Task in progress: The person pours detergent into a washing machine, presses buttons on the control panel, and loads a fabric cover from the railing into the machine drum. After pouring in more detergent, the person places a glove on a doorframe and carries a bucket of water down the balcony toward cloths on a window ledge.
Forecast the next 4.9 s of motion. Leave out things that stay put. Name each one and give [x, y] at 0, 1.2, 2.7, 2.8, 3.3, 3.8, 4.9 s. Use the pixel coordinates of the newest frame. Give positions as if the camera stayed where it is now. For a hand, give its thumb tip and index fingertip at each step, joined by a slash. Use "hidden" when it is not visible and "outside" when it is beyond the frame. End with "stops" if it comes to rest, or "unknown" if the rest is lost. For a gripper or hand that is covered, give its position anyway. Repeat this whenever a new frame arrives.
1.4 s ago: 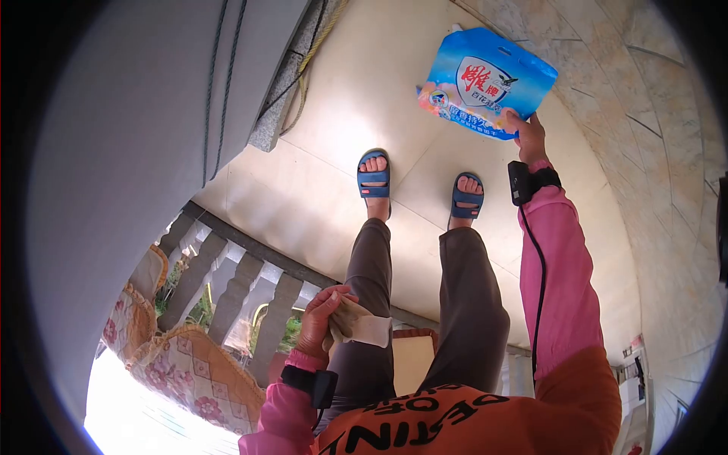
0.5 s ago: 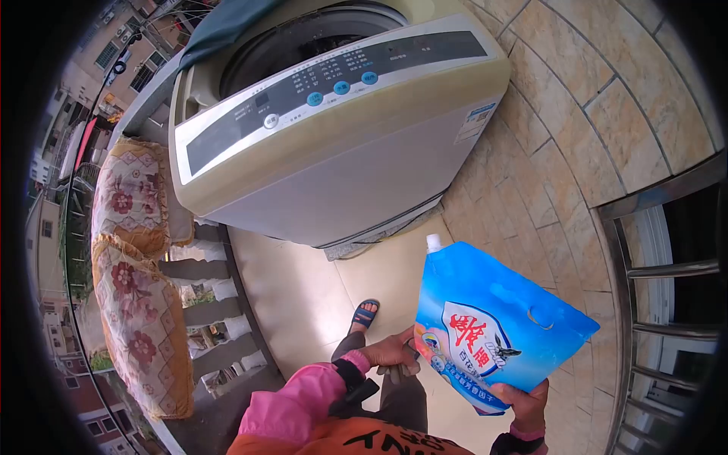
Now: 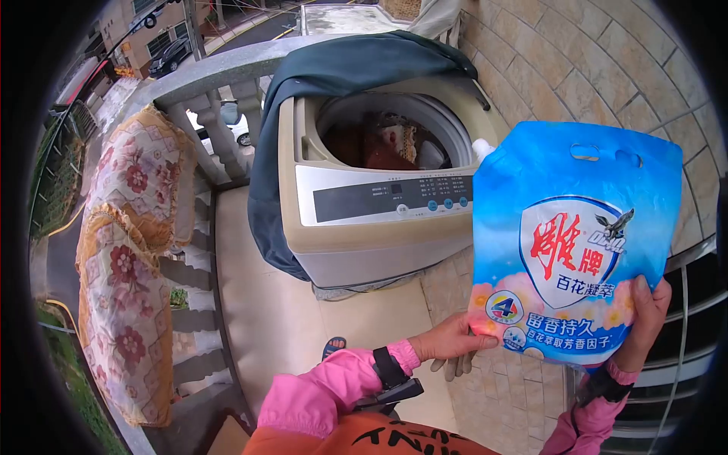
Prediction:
blue detergent pouch: [572, 242] [486, 129] [538, 122] [530, 127] [507, 109] [481, 117] [550, 185]
off-white work glove: [454, 361] [427, 263] [471, 209] [478, 198] [468, 163] [447, 160] [473, 167]
left hand: [496, 344]/[498, 336] [441, 189]/[465, 224] [468, 152]/[468, 152] [479, 140]/[486, 142] [448, 118]/[475, 125] [424, 126]/[448, 131] [466, 114]/[482, 124]
right hand: [642, 277]/[633, 273] [483, 55]/[482, 67] [590, 77]/[583, 86] [585, 81]/[580, 91] [496, 38]/[494, 48] [467, 41]/[467, 50] [603, 178]/[592, 180]

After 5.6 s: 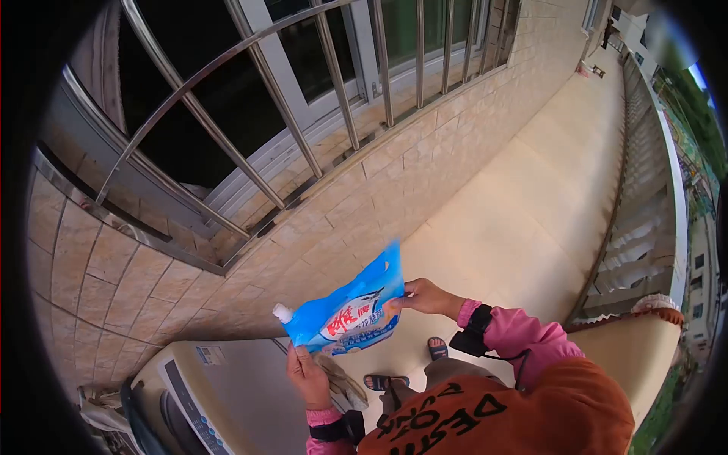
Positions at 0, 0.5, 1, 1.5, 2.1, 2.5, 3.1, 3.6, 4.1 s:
blue detergent pouch: [350, 313] [414, 259] [395, 264] [395, 264] hidden hidden hidden hidden hidden
off-white work glove: [339, 380] [409, 264] [457, 236] [569, 161] [586, 130] [601, 124] [618, 106] [625, 101] [624, 86]
left hand: [298, 345]/[302, 334] [389, 241]/[394, 239] [458, 209]/[454, 216] [573, 130]/[576, 141] [583, 109]/[589, 117] [598, 120]/[598, 123] [574, 96]/[572, 98] [594, 78]/[593, 80] [591, 79]/[589, 80]
right hand: [393, 304]/[388, 298] [540, 272]/[536, 270] [547, 232]/[543, 234] [582, 160]/[577, 161] [598, 127]/[592, 129] [610, 120]/[609, 120] [620, 103]/[619, 103] [627, 98]/[626, 99] [628, 85]/[627, 86]

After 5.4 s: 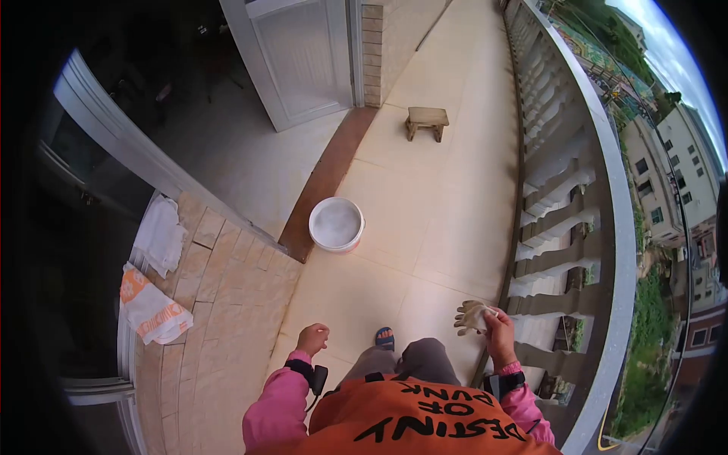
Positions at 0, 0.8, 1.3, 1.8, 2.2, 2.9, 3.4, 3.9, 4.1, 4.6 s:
off-white work glove: [473, 317] [417, 52] [386, 17] [377, 9] [371, 4] stops
white bucket with red print: [337, 225] [337, 225] [337, 225] [337, 225] [337, 225] [337, 225] [337, 225] [337, 225] [335, 224] [318, 205]
left hand: [327, 332]/[328, 331] [322, 202]/[324, 207] [310, 130]/[311, 136] unknown
right hand: [487, 314]/[484, 309] [422, 34]/[418, 36] outside unknown

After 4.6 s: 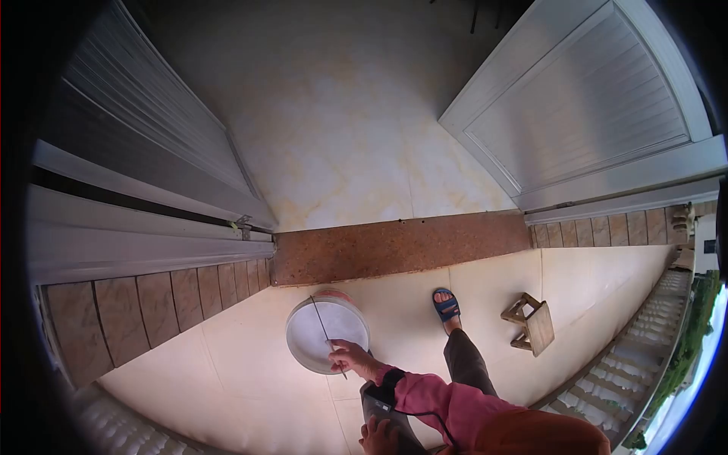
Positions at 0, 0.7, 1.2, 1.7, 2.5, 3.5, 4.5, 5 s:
white bucket with red print: [326, 332] [404, 340] [536, 374] [524, 420] outside [619, 372] [657, 310] [665, 294]
right hand: [330, 351]/[327, 350] [408, 356]/[411, 366] [538, 385]/[531, 396] unknown

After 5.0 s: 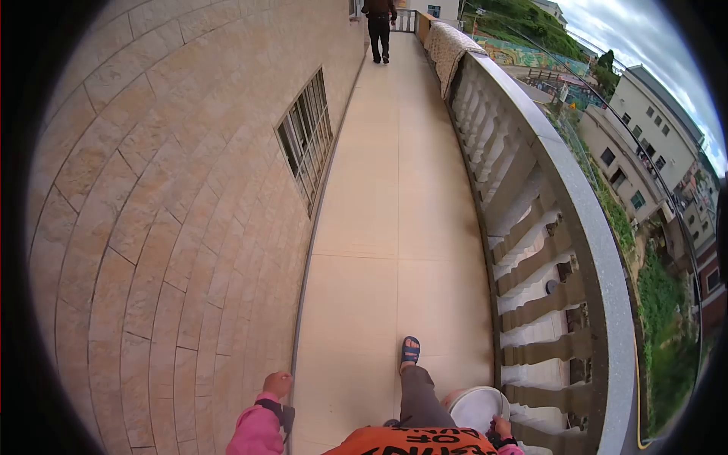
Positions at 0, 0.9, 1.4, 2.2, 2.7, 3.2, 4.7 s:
white bucket with red print: [477, 412] [450, 185] [436, 123] [420, 80] [410, 58] [405, 51] [384, 42]
left hand: [291, 381]/[292, 381] [325, 147]/[325, 152] [336, 121]/[333, 121] [356, 66]/[355, 68] [363, 45]/[362, 47] [368, 27]/[368, 28] [355, 20]/[353, 19]
right hand: [493, 416]/[491, 422] [464, 184]/[463, 188] [446, 121]/[445, 123] [428, 78]/[427, 79] [415, 56]/[415, 57] [410, 50]/[411, 50] [386, 42]/[387, 42]

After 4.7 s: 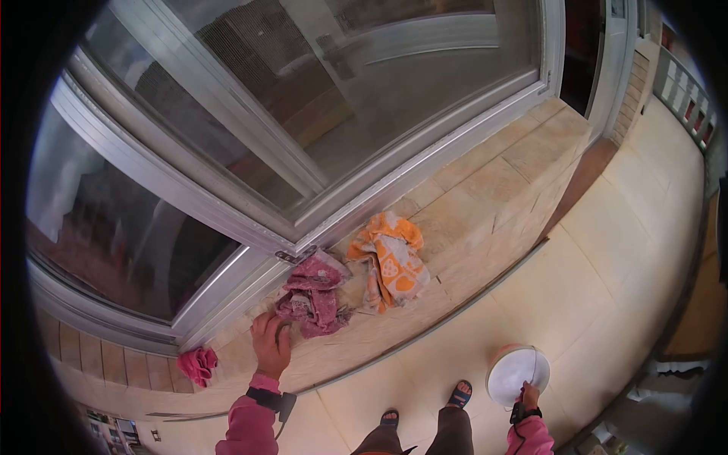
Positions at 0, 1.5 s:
white bucket with red print: [518, 375] [502, 372]
right hand: [525, 381]/[521, 390] [493, 432]/[493, 431]

